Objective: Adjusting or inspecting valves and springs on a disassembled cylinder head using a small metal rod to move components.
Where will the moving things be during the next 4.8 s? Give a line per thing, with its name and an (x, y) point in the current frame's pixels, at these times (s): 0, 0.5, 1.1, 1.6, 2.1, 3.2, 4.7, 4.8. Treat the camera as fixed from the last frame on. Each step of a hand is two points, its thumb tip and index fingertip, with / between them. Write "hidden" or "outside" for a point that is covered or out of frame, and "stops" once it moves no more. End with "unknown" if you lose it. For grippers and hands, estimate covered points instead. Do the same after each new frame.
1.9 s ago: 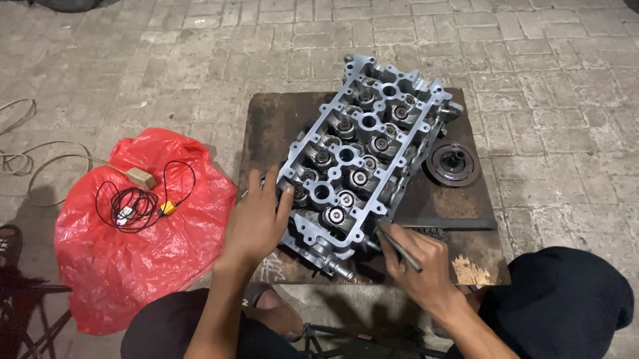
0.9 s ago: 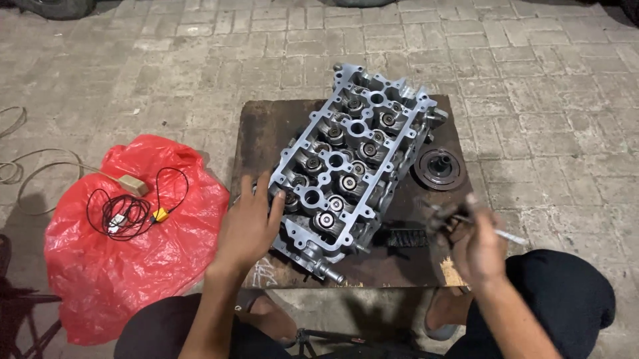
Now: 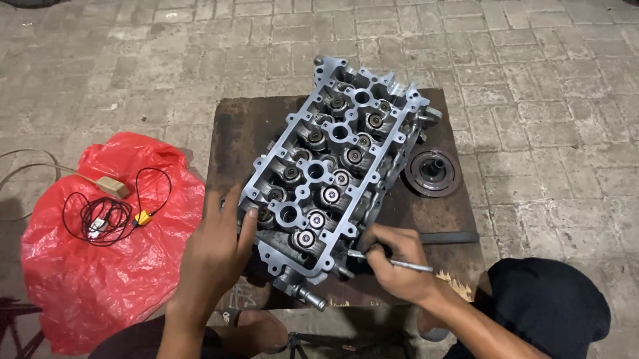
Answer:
slim metal rod tool: (391, 261) (382, 274) (397, 240) (383, 259) (369, 257) (373, 277) (383, 259) (381, 257)
left hand: (244, 212)/(247, 208) (249, 218)/(244, 211) (252, 210)/(239, 187) (254, 211)/(240, 188) (254, 209)/(240, 184) (256, 208)/(240, 186) (267, 215)/(263, 184) (327, 249)/(325, 230)
right hand: (372, 246)/(365, 256) (357, 253)/(358, 258) (390, 242)/(378, 232) (370, 262)/(358, 254) (354, 256)/(349, 251) (377, 263)/(351, 263) (363, 262)/(357, 249) (364, 258)/(360, 247)

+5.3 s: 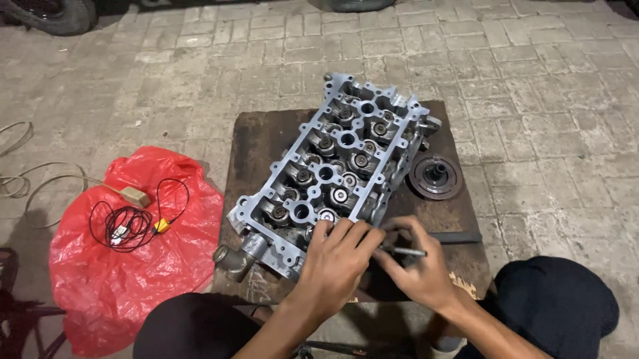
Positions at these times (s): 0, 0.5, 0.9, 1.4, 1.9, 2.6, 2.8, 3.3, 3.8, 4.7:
slim metal rod tool: (395, 250) (403, 255) (387, 256) (362, 234) (364, 243) (385, 245) (374, 249) (364, 244) (367, 247) (401, 225)
left hand: (356, 250)/(379, 240) (363, 253)/(371, 247) (355, 249)/(363, 245) (342, 235)/(356, 223) (363, 247)/(358, 240) (367, 263)/(378, 249) (368, 262)/(369, 240) (348, 252)/(355, 253) (347, 263)/(363, 255) (255, 223)/(272, 210)
right hand: (375, 252)/(383, 228) (402, 261)/(401, 248) (367, 251)/(382, 256) (370, 246)/(367, 233) (361, 256)/(380, 248) (384, 258)/(400, 261) (373, 254)/(389, 256) (360, 255)/(364, 236) (362, 260)/(370, 254) (419, 217)/(419, 217)

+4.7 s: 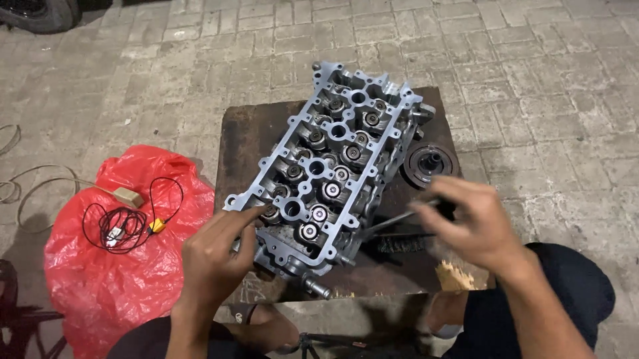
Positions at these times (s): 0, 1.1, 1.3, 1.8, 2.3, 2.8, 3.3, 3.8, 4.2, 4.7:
slim metal rod tool: (397, 218) (366, 242) (375, 220) (382, 230) (364, 260) (384, 225) (358, 261) (376, 244) (353, 259) (375, 234)
left hand: (246, 222)/(263, 209) (256, 207)/(241, 180) (255, 206)/(240, 179) (254, 209)/(239, 183) (252, 206)/(241, 181) (255, 205)/(243, 178) (255, 208)/(242, 181) (255, 208)/(243, 179) (257, 212)/(243, 184) (254, 211)/(246, 183)
right hand: (415, 210)/(416, 210) (355, 245)/(355, 244) (359, 224)/(363, 247) (382, 227)/(375, 225) (358, 261)/(350, 256) (387, 219)/(376, 221) (359, 285)/(359, 275) (371, 241)/(364, 246) (355, 284)/(354, 281) (355, 229)/(355, 228)

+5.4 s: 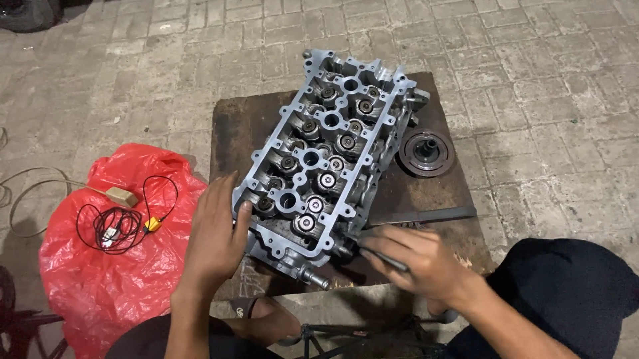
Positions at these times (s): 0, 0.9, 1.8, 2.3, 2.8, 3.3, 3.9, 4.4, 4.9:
slim metal rod tool: (379, 255) (362, 241) (361, 238) (367, 226) (361, 252) (375, 212) (370, 254) (364, 207) (399, 220)
left hand: (245, 203)/(234, 174) (251, 192)/(235, 163) (260, 183)/(243, 168) (269, 174)/(243, 168) (269, 173)/(245, 165) (267, 170)/(247, 170) (268, 168)/(245, 165) stops
right hand: (369, 253)/(362, 249) (351, 234)/(343, 230) (345, 240)/(340, 238) (347, 223)/(352, 235) (341, 243)/(348, 245) (362, 204)/(352, 214) (347, 244)/(357, 246) (348, 212)/(340, 201) (379, 222)/(378, 211)

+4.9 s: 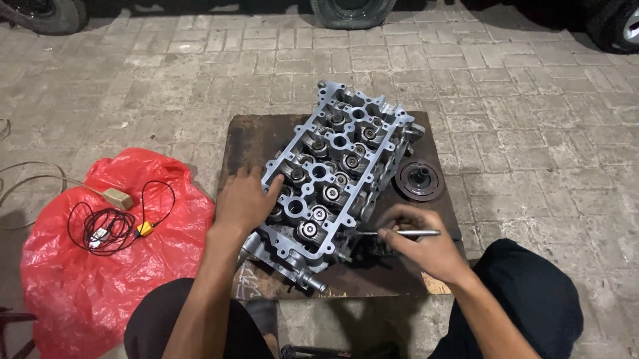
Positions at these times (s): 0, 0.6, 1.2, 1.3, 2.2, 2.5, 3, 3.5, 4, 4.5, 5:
slim metal rod tool: (397, 233) (363, 269) (368, 228) (369, 228) (352, 225) (379, 225) (354, 252) (370, 228) (392, 239) (360, 259) (378, 231)
right hand: (380, 234)/(379, 224) (351, 263)/(345, 251) (355, 233)/(355, 238) (357, 228)/(356, 232) (344, 229)/(348, 232) (358, 230)/(359, 228) (348, 251)/(341, 246) (352, 233)/(352, 222) (374, 242)/(368, 236) (347, 246)/(335, 247) (372, 222)/(359, 237)

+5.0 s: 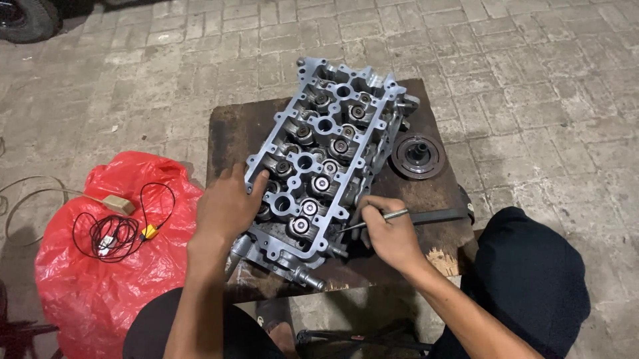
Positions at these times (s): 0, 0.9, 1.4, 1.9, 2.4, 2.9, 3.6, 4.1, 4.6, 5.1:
slim metal rod tool: (373, 220) (376, 217) (360, 226) (362, 241) (372, 216) (363, 240) (367, 256) (374, 222) (368, 221) (378, 226)
left hand: (266, 174)/(244, 175) (267, 175)/(245, 175) (273, 176)/(249, 178) (274, 176)/(249, 174) (274, 173)/(249, 176) (270, 171)/(246, 171) (269, 174)/(249, 175) (262, 172)/(251, 176) (259, 177)/(255, 192) (259, 180)/(251, 205)
right hand: (366, 212)/(354, 229) (368, 212)/(357, 227) (350, 217)/(333, 220) (346, 234)/(342, 231) (363, 208)/(355, 225) (349, 224)/(334, 225) (346, 236)/(348, 244) (368, 215)/(357, 230) (353, 214)/(354, 237) (370, 220)/(360, 224)

